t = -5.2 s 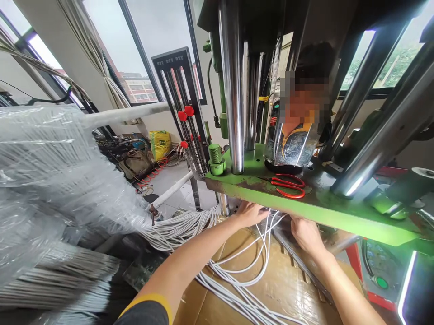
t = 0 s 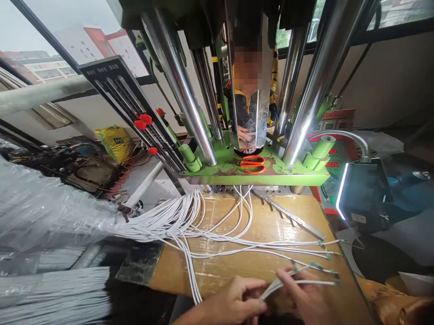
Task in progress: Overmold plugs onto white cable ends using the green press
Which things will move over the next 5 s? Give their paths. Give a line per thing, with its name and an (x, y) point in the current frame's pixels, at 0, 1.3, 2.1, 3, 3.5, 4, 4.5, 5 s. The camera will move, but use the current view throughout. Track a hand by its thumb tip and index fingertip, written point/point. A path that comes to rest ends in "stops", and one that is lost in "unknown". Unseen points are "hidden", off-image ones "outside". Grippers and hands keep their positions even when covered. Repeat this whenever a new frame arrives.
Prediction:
metal fixture bar with prongs: (288, 215) (277, 233) (274, 237) stops
bunch of white cables: (261, 294) (241, 278) (243, 281) (242, 280) (243, 275) stops
left hand: (267, 310)/(271, 314) (268, 269)/(274, 269) (265, 279)/(283, 274) (267, 261)/(270, 253) (267, 257)/(269, 257) (263, 254)/(273, 254) stops
right hand: (279, 268)/(284, 281) (286, 256)/(282, 239) (281, 264)/(275, 246) (274, 267)/(275, 244) (276, 267)/(278, 245) (275, 266)/(277, 247) stops

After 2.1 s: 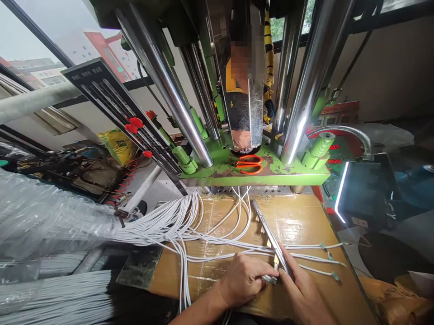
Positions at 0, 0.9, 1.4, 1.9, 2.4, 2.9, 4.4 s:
bunch of white cables: (241, 283) (240, 283) (240, 278) (241, 276) (241, 276) (241, 276) (238, 274)
left hand: (263, 281)/(282, 277) (265, 263)/(269, 255) (265, 259)/(267, 259) (261, 256)/(272, 256) (260, 257)/(272, 256) (260, 258)/(273, 258) (253, 241)/(264, 241)

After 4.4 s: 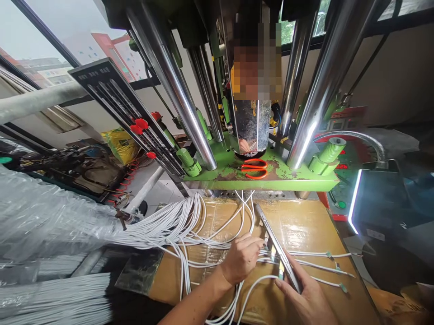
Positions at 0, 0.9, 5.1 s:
bunch of white cables: (243, 220) (243, 220) (264, 279)
bunch of white cables: (241, 283) (243, 275) (253, 260)
left hand: (257, 248)/(268, 248) (260, 238)/(267, 232) (272, 265)/(278, 278)
right hand: (278, 276)/(280, 253) (287, 280)/(284, 255) (319, 247)/(310, 248)

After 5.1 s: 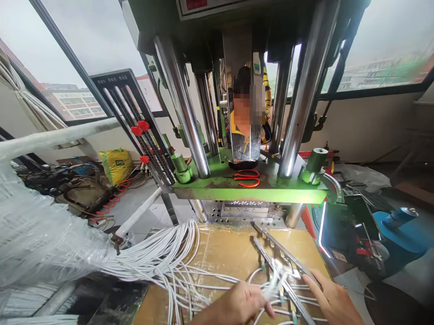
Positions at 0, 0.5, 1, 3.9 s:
metal fixture bar with prongs: (286, 255) (280, 252) (266, 246) (266, 246)
bunch of white cables: (254, 298) (179, 241) hidden hidden
bunch of white cables: (250, 280) (250, 280) hidden (236, 241)
left hand: (264, 292)/(270, 310) (170, 225)/(176, 223) (216, 229)/(215, 219) (237, 209)/(236, 208)

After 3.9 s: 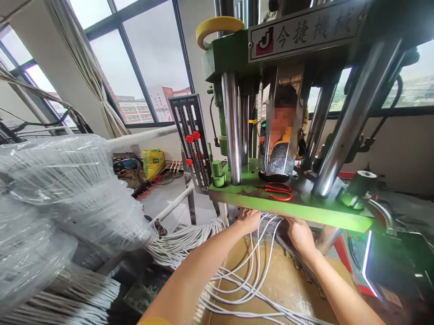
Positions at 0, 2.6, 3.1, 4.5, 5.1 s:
bunch of white cables: (259, 253) (260, 262) stops
bunch of white cables: (264, 305) (264, 305) (286, 279) outside (251, 322)
left hand: (261, 220)/(260, 219) (257, 311)/(271, 298) (266, 288)/(269, 295) outside outside
right hand: (291, 223)/(284, 215) (348, 320)/(339, 299) (323, 283)/(312, 268) (312, 290)/(306, 275) (329, 292)/(324, 287)

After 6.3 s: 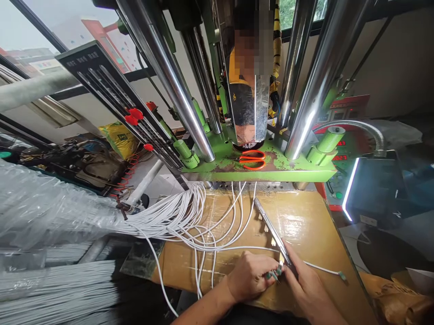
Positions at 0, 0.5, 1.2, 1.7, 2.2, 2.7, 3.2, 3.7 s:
bunch of white cables: (247, 284) (242, 277) (243, 282) (243, 281) (242, 280) (240, 277) stops
left hand: (277, 276)/(283, 275) (263, 244)/(265, 240) (270, 257)/(267, 255) (267, 259)/(278, 257) (267, 253)/(277, 252) (262, 241)/(267, 239) (260, 241)/(271, 239) (248, 232)/(254, 230)

